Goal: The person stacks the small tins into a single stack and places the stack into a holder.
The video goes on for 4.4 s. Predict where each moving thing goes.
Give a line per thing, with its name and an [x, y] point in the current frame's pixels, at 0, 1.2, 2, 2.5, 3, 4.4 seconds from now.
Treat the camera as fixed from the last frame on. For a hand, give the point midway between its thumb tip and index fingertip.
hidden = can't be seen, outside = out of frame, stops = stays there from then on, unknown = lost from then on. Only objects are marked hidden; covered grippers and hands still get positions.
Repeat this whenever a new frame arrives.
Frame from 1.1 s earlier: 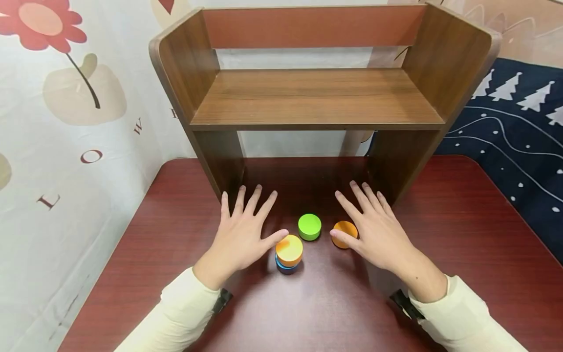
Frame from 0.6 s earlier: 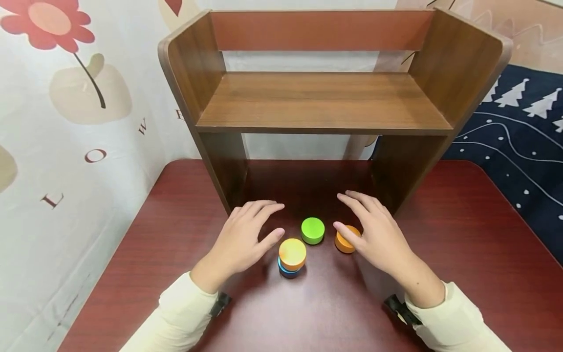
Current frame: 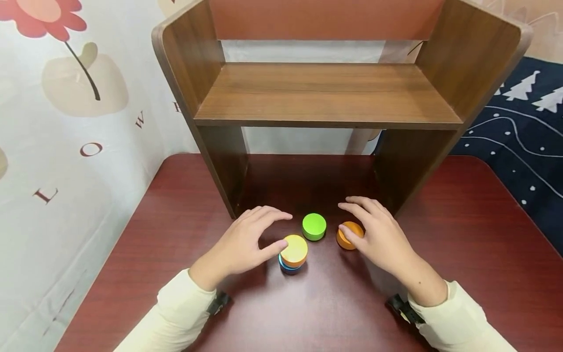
left hand: [281, 232] [285, 253] [283, 256] [282, 256] [273, 258] [276, 254]
right hand: [333, 219] [335, 225] [334, 228] [334, 228] [333, 232] [337, 236]

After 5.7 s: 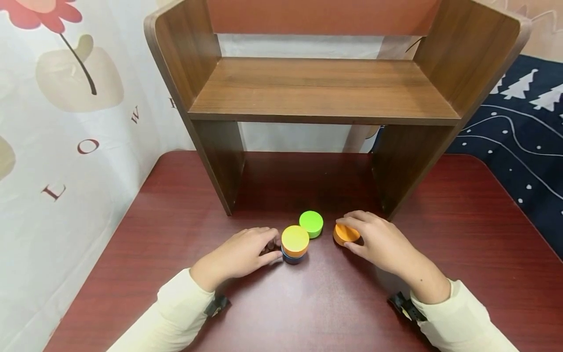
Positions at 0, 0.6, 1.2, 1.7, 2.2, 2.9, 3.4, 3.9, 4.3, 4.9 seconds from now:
orange round tin: [347, 234] [346, 232] [346, 230] [346, 226] [344, 224] [342, 225] [330, 223] [323, 223] [319, 224] [316, 226]
right hand: [335, 234] [334, 232] [333, 231] [333, 228] [332, 226] [331, 229] [319, 227] [313, 225] [312, 233] [309, 234]

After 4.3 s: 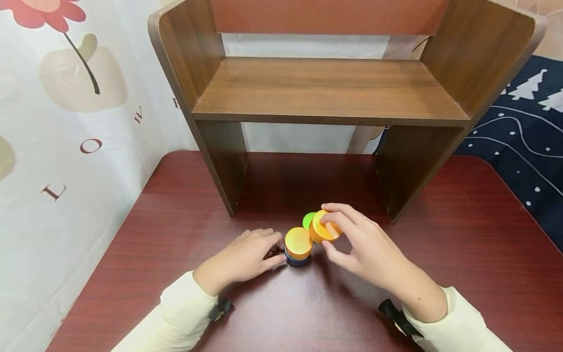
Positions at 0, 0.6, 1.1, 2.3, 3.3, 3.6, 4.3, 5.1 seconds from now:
orange round tin: [325, 227] [321, 228] [319, 228] [313, 231] [307, 235] [306, 235] stops
right hand: [317, 235] [313, 237] [313, 236] [305, 240] [299, 243] [297, 244] stops

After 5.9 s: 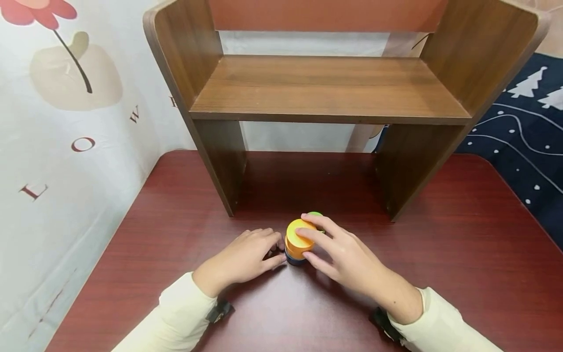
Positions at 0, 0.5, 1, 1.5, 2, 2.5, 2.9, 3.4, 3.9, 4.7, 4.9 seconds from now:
right hand: [294, 245] [293, 244] [294, 245] [296, 238] [303, 235] [306, 228] [311, 224] stops

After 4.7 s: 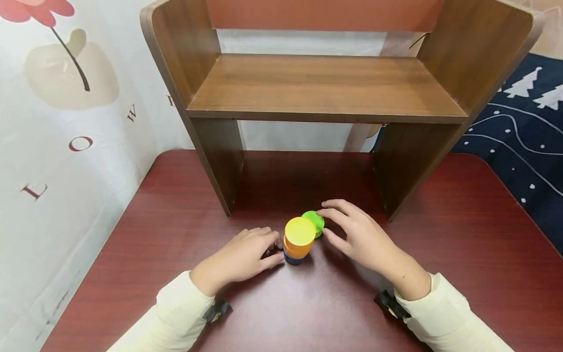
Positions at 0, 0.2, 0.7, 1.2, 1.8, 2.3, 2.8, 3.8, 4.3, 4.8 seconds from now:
right hand: [313, 223] [312, 225] [312, 227] [310, 233] [310, 237] [311, 237] [312, 235] stops

